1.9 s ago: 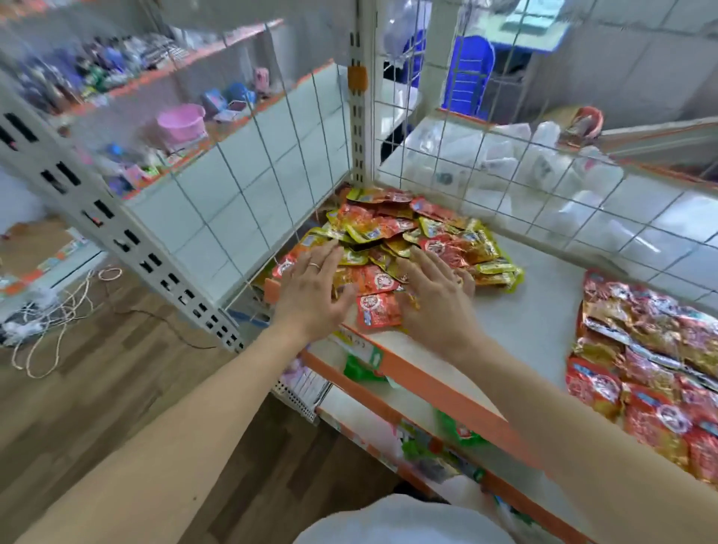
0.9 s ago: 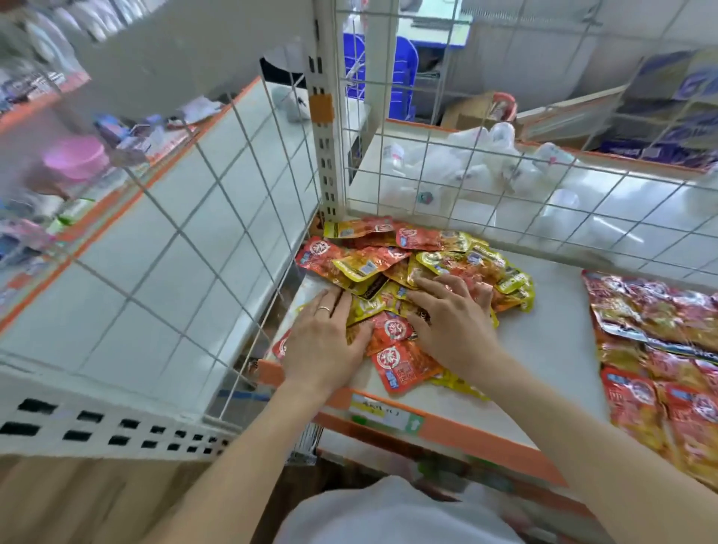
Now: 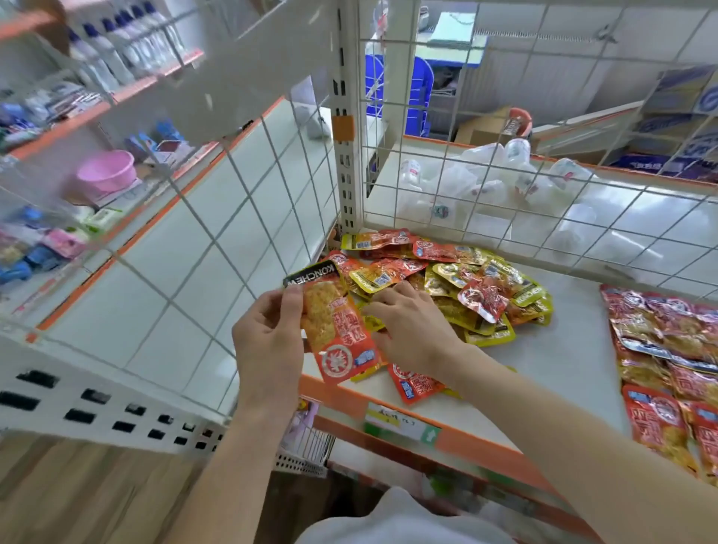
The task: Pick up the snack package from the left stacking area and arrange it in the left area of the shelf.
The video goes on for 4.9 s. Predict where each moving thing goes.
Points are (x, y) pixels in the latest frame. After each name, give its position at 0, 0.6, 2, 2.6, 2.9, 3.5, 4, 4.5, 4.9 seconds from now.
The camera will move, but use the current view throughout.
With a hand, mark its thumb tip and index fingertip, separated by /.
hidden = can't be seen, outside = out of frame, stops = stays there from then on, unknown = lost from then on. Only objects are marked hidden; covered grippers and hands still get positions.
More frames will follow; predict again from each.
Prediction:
red KONCHEW snack packet: (333, 322) (347, 337) (500, 368) (601, 412) (628, 445) (657, 434) (700, 441) (592, 374) (588, 355)
yellow KONCHEW snack packet: hidden hidden (630, 408) outside outside outside outside outside (709, 397)
left hand: (293, 284)/(309, 302) (332, 359)/(310, 320) (511, 390)/(492, 361) (599, 418)/(593, 401) (628, 456)/(621, 432) (648, 435)/(657, 428) (685, 440)/(693, 427) (592, 372)/(574, 356) (589, 397)/(590, 375)
right hand: (371, 328)/(361, 307) (363, 359)/(363, 329) (658, 404)/(647, 399) outside outside outside outside outside outside

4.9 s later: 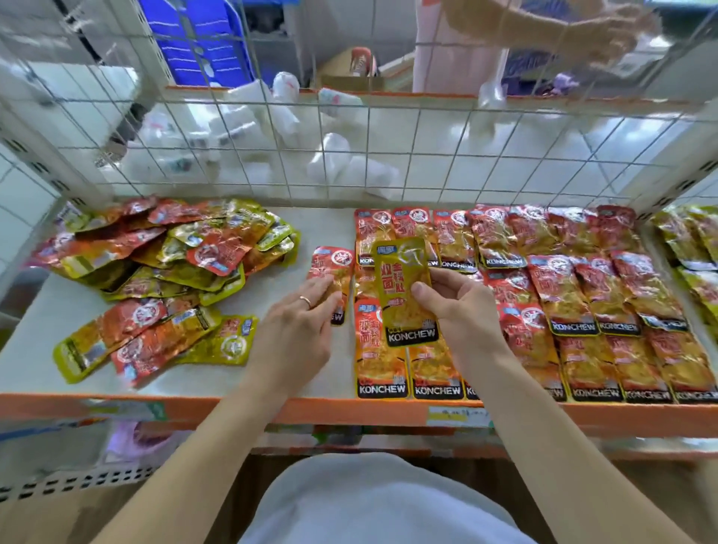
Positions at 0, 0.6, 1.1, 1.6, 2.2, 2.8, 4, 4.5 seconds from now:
red KONCHEW snack packet: (330, 280) (333, 227) stops
yellow KONCHEW snack packet: (405, 292) (418, 277) (490, 306) outside outside outside outside outside
left hand: (325, 320)/(335, 299) (321, 261)/(332, 230) (429, 269)/(418, 236) outside outside outside outside outside
right hand: (413, 287)/(416, 272) (426, 272)/(431, 258) (507, 310)/(510, 294) outside outside outside outside outside

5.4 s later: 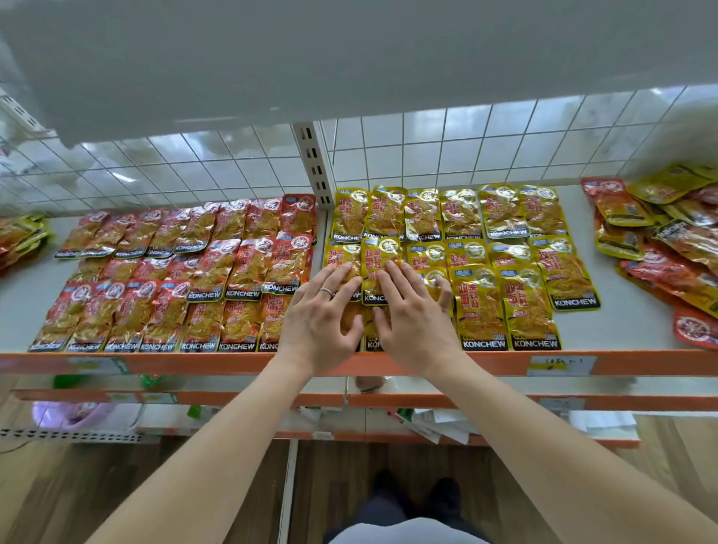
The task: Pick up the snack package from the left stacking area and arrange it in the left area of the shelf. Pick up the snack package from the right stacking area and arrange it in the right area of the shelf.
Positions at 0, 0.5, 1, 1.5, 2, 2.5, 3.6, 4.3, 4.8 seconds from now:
left hand: (359, 315)/(357, 278) (359, 317)/(355, 275) (370, 311)/(361, 280) (554, 318)/(538, 284) outside outside outside outside outside
right hand: (377, 306)/(381, 270) (376, 305)/(382, 266) (398, 307)/(407, 260) (612, 316)/(624, 259) outside outside outside outside outside

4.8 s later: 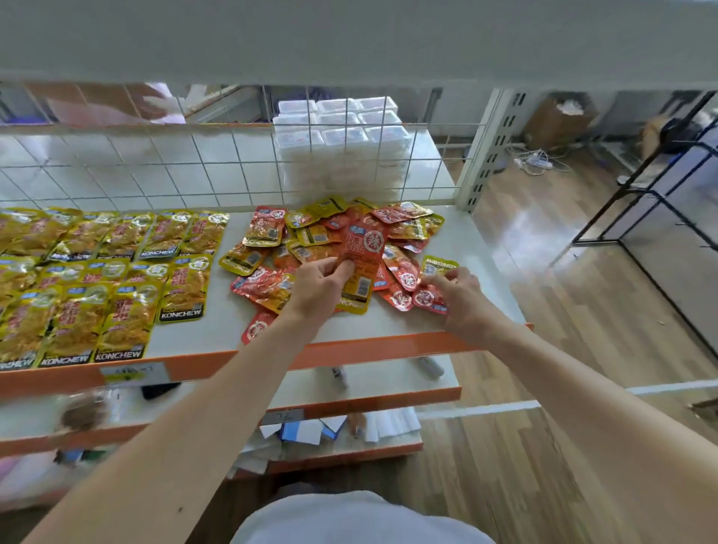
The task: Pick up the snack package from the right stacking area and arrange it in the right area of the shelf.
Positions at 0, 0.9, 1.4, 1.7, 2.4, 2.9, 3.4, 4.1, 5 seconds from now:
red KONCHEW snack packet: (360, 260) (316, 295) (266, 326) (221, 323) outside outside outside outside outside
red KONCHEW snack packet: (432, 296) (406, 287) (341, 304) (297, 301) (14, 373) outside outside outside outside
left hand: (351, 263)/(362, 273) (335, 279)/(351, 286) (273, 311)/(275, 312) (224, 318)/(226, 308) outside outside outside outside outside
right hand: (442, 319)/(420, 282) (412, 265)/(403, 265) (340, 290)/(330, 287) (301, 304)/(289, 295) outside outside outside outside outside

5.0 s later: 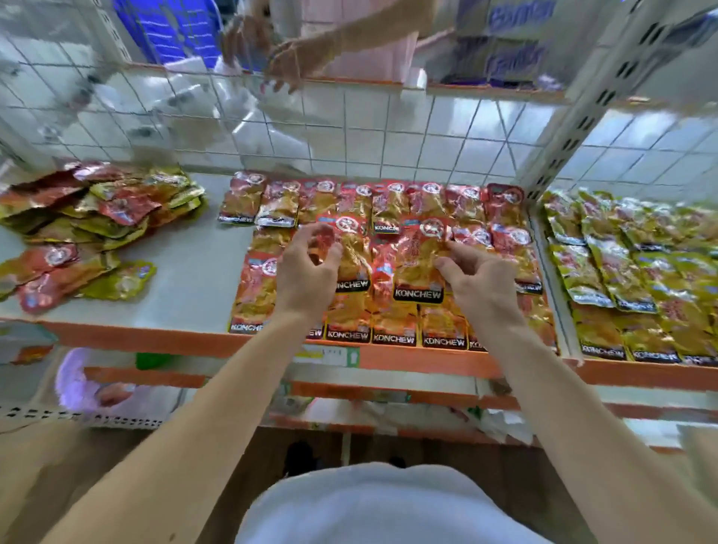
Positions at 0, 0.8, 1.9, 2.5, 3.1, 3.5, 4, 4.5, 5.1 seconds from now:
red KONCHEW snack packet: (348, 254) (354, 221) (352, 249) stops
red KONCHEW snack packet: (421, 260) (401, 232) (393, 253) stops
left hand: (340, 242)/(333, 224) (348, 221)/(345, 193) (358, 290)/(358, 259) (362, 292)/(362, 260) (362, 293)/(362, 262) (363, 293)/(362, 262) (374, 299)/(374, 268) (374, 300)/(372, 272) (363, 279)/(349, 245)
right hand: (436, 255)/(445, 239) (416, 229)/(426, 205) (393, 281)/(399, 261) (384, 279)/(399, 248) (385, 280)/(399, 246) (404, 274)/(417, 240) (474, 296)/(484, 260) (475, 297)/(485, 261) (449, 283)/(471, 238)

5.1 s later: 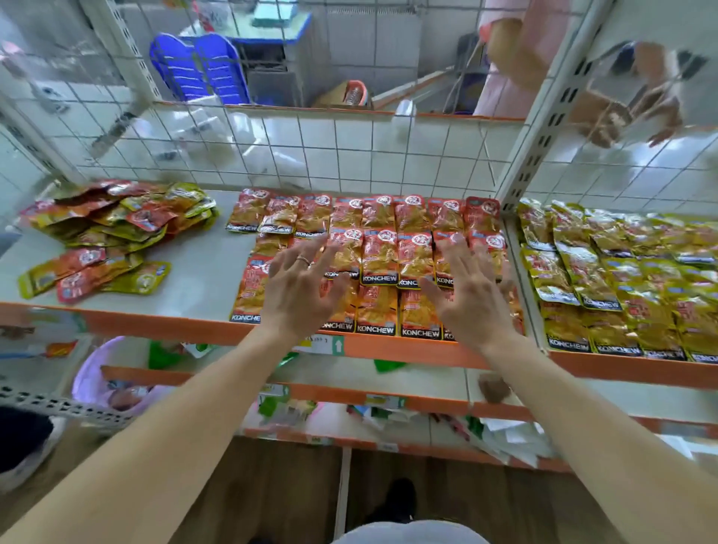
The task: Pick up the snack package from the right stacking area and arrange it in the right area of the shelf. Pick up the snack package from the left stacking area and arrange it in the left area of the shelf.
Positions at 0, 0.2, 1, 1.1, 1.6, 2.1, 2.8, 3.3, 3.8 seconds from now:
yellow KONCHEW snack packet: (137, 277) (137, 277) (137, 277) (137, 277) (137, 277) (137, 277) (137, 277) (135, 269) (15, 238)
left hand: (345, 272)/(335, 245) (293, 272)/(283, 234) outside outside (26, 322)/(13, 287) (71, 301)/(60, 270) (122, 267)/(126, 249) (125, 284)/(133, 254) (22, 242)/(17, 238)
right hand: (420, 275)/(442, 238) (341, 257)/(362, 211) outside/(17, 298) (2, 369)/(25, 308) (51, 315)/(69, 271) (104, 276)/(107, 239) (141, 272)/(163, 254) (159, 260)/(157, 252) (76, 212)/(79, 209)

